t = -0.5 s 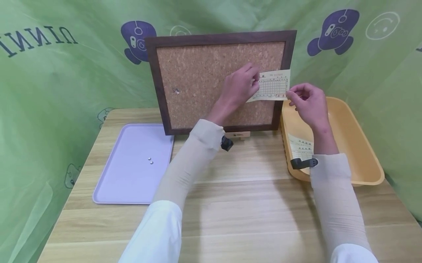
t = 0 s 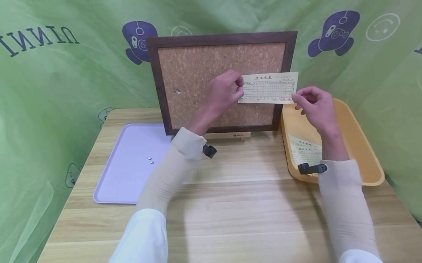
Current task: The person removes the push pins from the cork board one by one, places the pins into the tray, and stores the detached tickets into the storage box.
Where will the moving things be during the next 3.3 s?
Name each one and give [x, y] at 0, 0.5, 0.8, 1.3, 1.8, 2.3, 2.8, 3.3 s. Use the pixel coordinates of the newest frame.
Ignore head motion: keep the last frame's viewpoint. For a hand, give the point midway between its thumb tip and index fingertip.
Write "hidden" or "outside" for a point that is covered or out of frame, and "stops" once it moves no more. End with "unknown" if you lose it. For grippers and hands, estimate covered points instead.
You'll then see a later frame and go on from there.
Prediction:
pale yellow paper ticket: [267, 88] [280, 99] [289, 106] [302, 122] [312, 135] [316, 142] [314, 148] [314, 150]
left hand: [240, 85] [210, 97] [188, 108] [157, 128] [143, 151] [138, 157] [138, 162] [139, 163]
right hand: [295, 95] [310, 104] [320, 112] [334, 125] [343, 136] [345, 142] [342, 146] [342, 149]

